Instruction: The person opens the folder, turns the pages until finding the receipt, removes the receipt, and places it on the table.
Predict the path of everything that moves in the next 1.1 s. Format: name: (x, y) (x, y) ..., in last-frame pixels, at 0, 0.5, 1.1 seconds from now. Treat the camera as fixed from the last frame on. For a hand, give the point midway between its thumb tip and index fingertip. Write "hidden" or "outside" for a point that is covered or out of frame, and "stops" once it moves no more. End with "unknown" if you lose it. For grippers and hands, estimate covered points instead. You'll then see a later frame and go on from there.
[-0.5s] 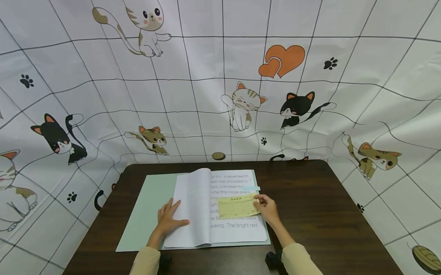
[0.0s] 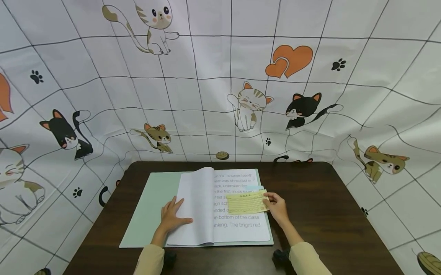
yellow paper receipt: (247, 202) (260, 201) (276, 201)
right hand: (261, 197) (274, 196) (289, 195)

